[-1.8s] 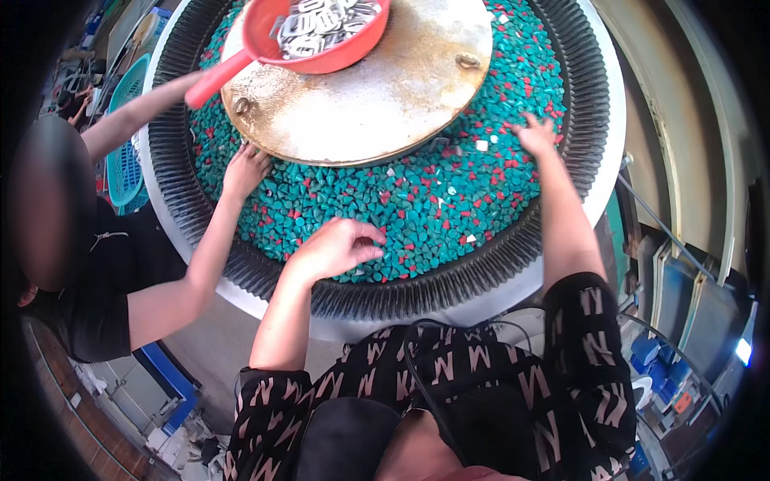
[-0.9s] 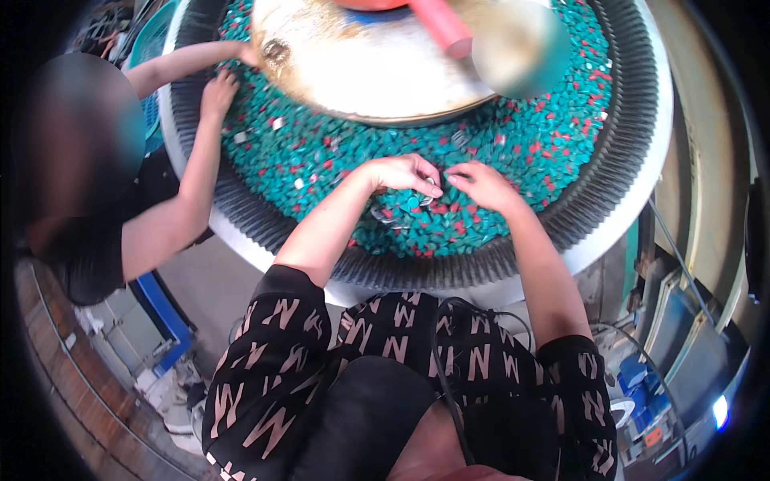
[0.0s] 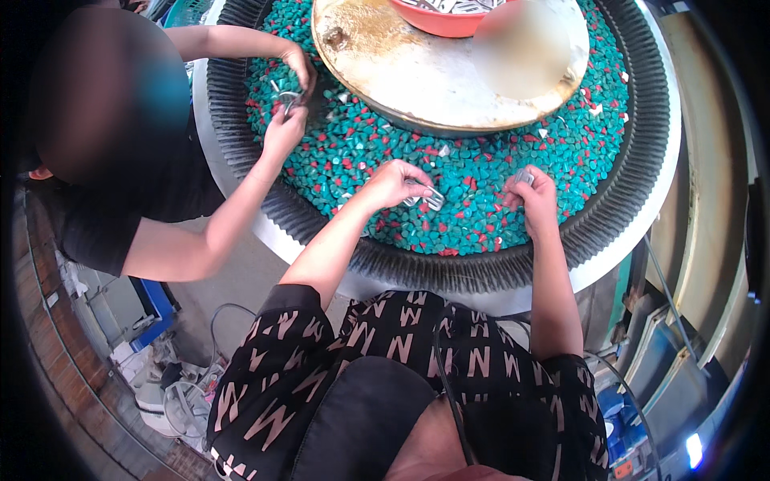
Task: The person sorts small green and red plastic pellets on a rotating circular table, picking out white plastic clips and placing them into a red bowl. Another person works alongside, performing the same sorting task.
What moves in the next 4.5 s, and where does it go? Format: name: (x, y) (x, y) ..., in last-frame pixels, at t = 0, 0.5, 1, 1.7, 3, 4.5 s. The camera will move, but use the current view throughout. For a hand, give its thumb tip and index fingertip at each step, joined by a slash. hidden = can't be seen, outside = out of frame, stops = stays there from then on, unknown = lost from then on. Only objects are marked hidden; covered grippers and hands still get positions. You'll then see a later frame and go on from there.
bunch of silver buckles: (423, 197) (455, 80) hidden hidden hidden hidden
silver buckle: (525, 178) (552, 4) hidden hidden hidden hidden
silver buckle: hidden hidden hidden hidden (393, 217) outside
left hand: (426, 195)/(425, 186) (434, 69)/(432, 61) (468, 208)/(474, 201) (411, 178)/(413, 168) (377, 218)/(391, 191) (458, 1)/outside
right hand: (510, 183)/(513, 181) outside (535, 148)/(546, 138) (493, 193)/(497, 176) (450, 223)/(443, 213) (505, 155)/(515, 130)

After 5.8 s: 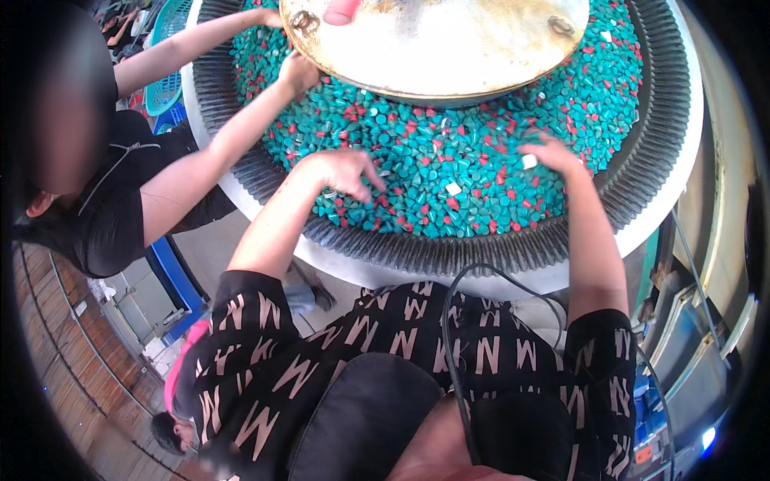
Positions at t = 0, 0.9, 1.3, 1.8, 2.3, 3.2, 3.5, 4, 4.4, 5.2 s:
bunch of silver buckles: hidden hidden (372, 199) (421, 192) outside hidden hidden hidden hidden hidden
bunch of silver buckles: hidden hidden hidden hidden hidden hidden (463, 235) (463, 235) (474, 239) (349, 194)
left hand: (361, 202)/(379, 190) (418, 148)/(409, 130) (378, 160)/(405, 165) (416, 198)/(428, 182) outside (431, 224)/(449, 207) (476, 144)/(471, 123) (387, 232)/(399, 218) (461, 241)/(476, 228) (352, 189)/(355, 174)
right hand: (519, 148)/(528, 131) (502, 143)/(511, 124) (393, 214)/(398, 197) (430, 199)/(435, 188) (513, 138)/(519, 130) (566, 116)/(587, 101) (521, 132)/(538, 119) (469, 164)/(472, 166) (496, 146)/(500, 162) (497, 163)/(511, 160)

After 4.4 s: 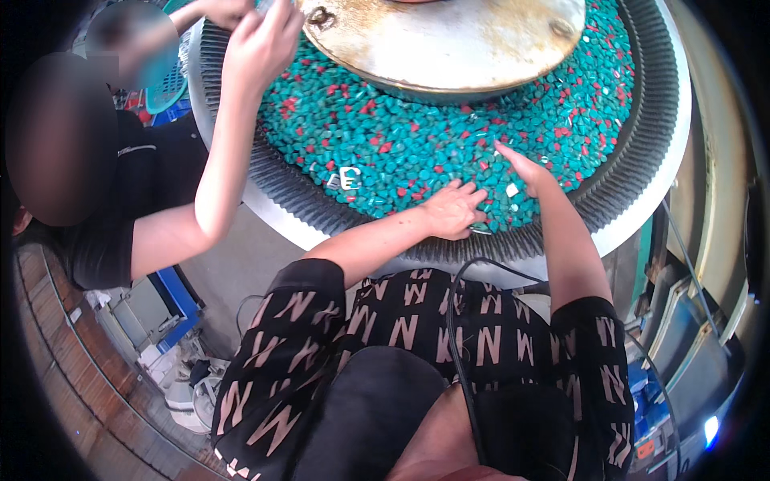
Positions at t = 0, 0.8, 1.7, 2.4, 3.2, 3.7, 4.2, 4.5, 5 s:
bunch of silver buckles: (478, 230) (355, 189) (385, 174) hidden hidden hidden hidden hidden hidden
left hand: (464, 233)/(478, 220) (357, 184)/(360, 170) (389, 187)/(398, 170) (404, 135)/(403, 136) (390, 196)/(405, 184) (359, 205)/(380, 200) (397, 222)/(407, 203) (397, 225)/(407, 215) (415, 224)/(418, 219)
right hand: (495, 141)/(498, 158) (496, 157)/(509, 155) (519, 206)/(519, 150) (537, 181)/(534, 149) (577, 26)/(580, 18) (574, 134)/(581, 131) (570, 133)/(577, 128) (594, 141)/(599, 139) (601, 135)/(607, 133)

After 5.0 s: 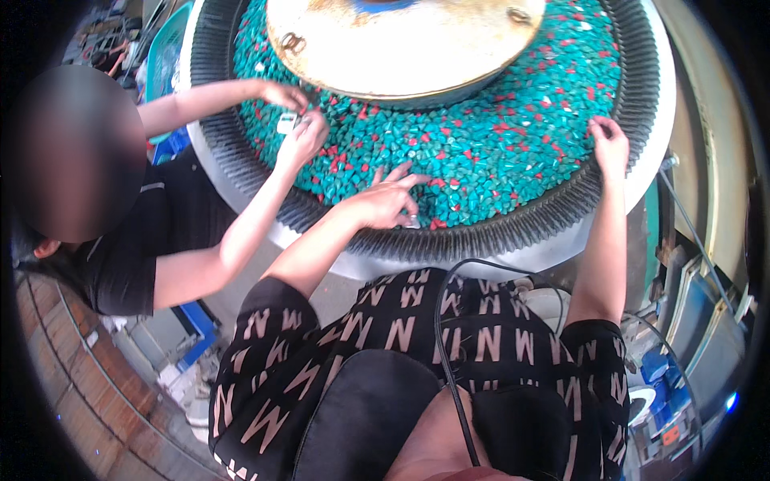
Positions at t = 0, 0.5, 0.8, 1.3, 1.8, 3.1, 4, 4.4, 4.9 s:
bunch of silver buckles: hidden hidden hidden hidden hidden (450, 148) (405, 148) outside hidden
silver buckle: hidden hidden hidden hidden hidden (482, 218) (508, 184) outside hidden
left hand: (407, 226)/(410, 221) outside (474, 124)/(489, 117) (443, 186)/(455, 163) (462, 162)/(459, 163) (442, 158)/(437, 129) (410, 162)/(428, 139) outside (467, 160)/(464, 141)
right hand: (590, 120)/(596, 118) (582, 79)/(595, 73) (520, 107)/(527, 96) (474, 134)/(475, 144) (515, 134)/(525, 132) (489, 211)/(488, 155) (519, 180)/(506, 137) outside (569, 96)/(581, 88)

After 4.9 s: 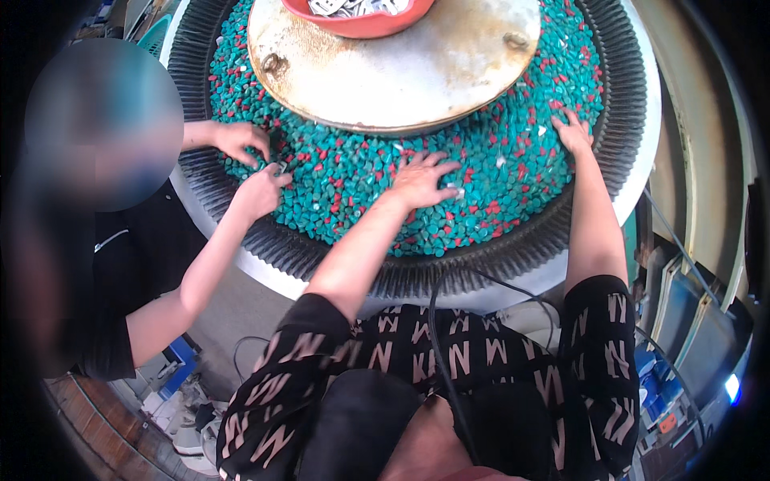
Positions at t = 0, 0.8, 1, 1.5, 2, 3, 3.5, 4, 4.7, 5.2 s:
bunch of silver buckles: hidden (419, 215) (416, 209) (381, 224) (368, 218) hidden hidden hidden hidden hidden
bunch of silver buckles: hidden hidden hidden hidden hidden hidden hidden hidden (354, 191) (380, 206)
silver buckle: hidden hidden hidden hidden hidden hidden hidden (480, 223) (493, 179) (434, 225)
left hand: (455, 190)/(451, 170) (387, 184)/(395, 178) (414, 220)/(417, 196) (391, 236)/(399, 219) (378, 232)/(378, 195) (383, 191)/(386, 180) (497, 156)/(501, 143) (411, 244)/(411, 216) (350, 203)/(357, 182) (377, 220)/(388, 186)
right hand: (553, 120)/(565, 111) (431, 179)/(429, 181) (438, 172)/(445, 175) (430, 214)/(434, 181) (418, 198)/(424, 194) (582, 109)/(591, 110) (419, 220)/(421, 195) (568, 153)/(567, 139) (500, 175)/(491, 166) (397, 215)/(399, 209)

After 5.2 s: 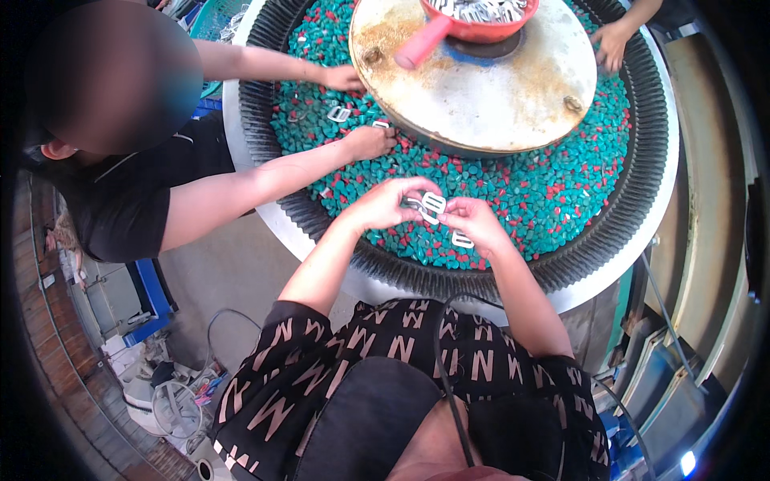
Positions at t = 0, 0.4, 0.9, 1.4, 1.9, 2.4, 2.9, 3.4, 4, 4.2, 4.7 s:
bunch of silver buckles: (427, 207) (455, 7) hidden hidden hidden hidden hidden hidden hidden hidden hidden
silver buckle: (462, 238) (523, 34) hidden hidden hidden hidden hidden hidden hidden hidden hidden
silver buckle: hidden hidden hidden hidden hidden hidden (383, 216) (388, 203) (465, 114) hidden hidden
left hand: (421, 219)/(439, 191) (459, 32)/outside (478, 14)/(477, 8) (505, 38)/(500, 29) (472, 190)/(465, 175) (392, 233)/(408, 218) (384, 213)/(392, 179) (389, 193)/(398, 171) (487, 111)/(496, 96) (412, 192)/(416, 181) (480, 190)/(488, 181)
right hand: (439, 219)/(440, 214) (549, 10)/(535, 2) (619, 120)/(623, 113) (617, 190)/(617, 187) (555, 183)/(570, 174) (457, 208)/(464, 198) (441, 266)/(431, 252) (527, 197)/(529, 192) (574, 188)/(591, 183) (541, 180)/(545, 178) (419, 253)/(418, 218)

